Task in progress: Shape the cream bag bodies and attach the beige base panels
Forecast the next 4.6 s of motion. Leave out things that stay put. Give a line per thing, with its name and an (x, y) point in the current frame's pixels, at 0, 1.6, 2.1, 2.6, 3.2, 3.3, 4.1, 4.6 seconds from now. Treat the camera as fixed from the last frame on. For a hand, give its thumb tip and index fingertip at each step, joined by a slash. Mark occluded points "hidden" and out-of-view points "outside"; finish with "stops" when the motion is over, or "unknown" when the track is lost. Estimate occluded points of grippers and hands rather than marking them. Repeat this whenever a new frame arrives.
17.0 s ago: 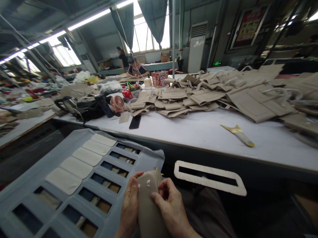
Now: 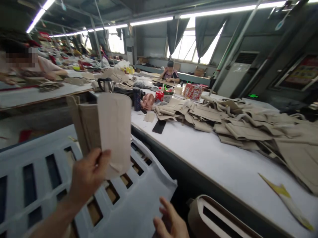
beige bag body: (219, 221) outside hidden hidden outside outside outside outside
cream rounded base panel: (114, 135) outside outside outside outside (250, 237) (252, 237) outside
left hand: (102, 153)/(95, 165) (198, 200)/(195, 189) unknown
right hand: (153, 217)/(160, 191) outside/(267, 213) outside/(244, 221) outside/(233, 234) (235, 234)/(227, 229) (234, 233)/(226, 225) outside/(220, 213) outside/(218, 216)

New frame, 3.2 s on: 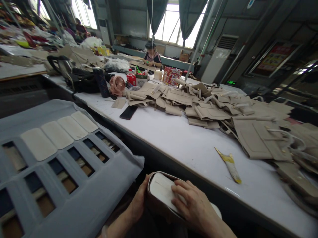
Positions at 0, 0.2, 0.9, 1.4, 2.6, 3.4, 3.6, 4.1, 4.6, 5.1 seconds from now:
beige bag body: (161, 208) (163, 209) (164, 207) (164, 210) (147, 200) (149, 202) (150, 203) (149, 206) (151, 204) (149, 203)
cream rounded base panel: (181, 198) (181, 197) (182, 197) (182, 199) (185, 204) stops
left hand: (141, 174)/(153, 173) (142, 174)/(152, 172) (145, 180)/(152, 173) (144, 188)/(152, 171) (142, 173)/(150, 171) (148, 175)/(151, 172) (149, 175)/(151, 177) (145, 179)/(143, 186) (149, 175)/(146, 183) (144, 174)/(146, 180)
right hand: (170, 197)/(165, 194) (170, 197)/(165, 191) (166, 205)/(162, 183) (165, 203)/(160, 185) (149, 187)/(149, 182) (154, 189)/(150, 178) (154, 189)/(150, 178) (152, 190)/(150, 182) stops

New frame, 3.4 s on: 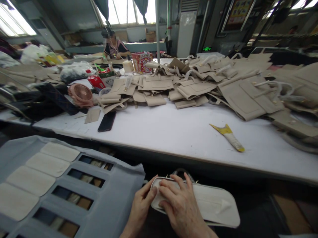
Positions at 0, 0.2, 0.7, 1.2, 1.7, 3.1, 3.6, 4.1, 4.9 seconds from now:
beige bag body: (158, 214) (159, 216) (159, 220) (161, 217) (158, 216) (162, 216) (184, 187) (189, 186) (192, 186)
cream rounded base panel: (196, 202) (196, 204) (197, 205) (198, 203) (197, 205) (200, 206) (197, 205) (194, 205) (190, 206)
left hand: (147, 186)/(151, 178) (148, 187)/(151, 186) (144, 193)/(146, 199) (147, 186)/(149, 194) (142, 187)/(147, 191) (145, 193)/(150, 188) unknown
right hand: (158, 199)/(149, 190) (158, 200)/(149, 191) (155, 202)/(150, 195) (155, 200)/(150, 191) (156, 200)/(150, 193) (157, 201)/(149, 195) (195, 172)/(190, 169) (209, 182)/(195, 188) (245, 228)/(229, 200)

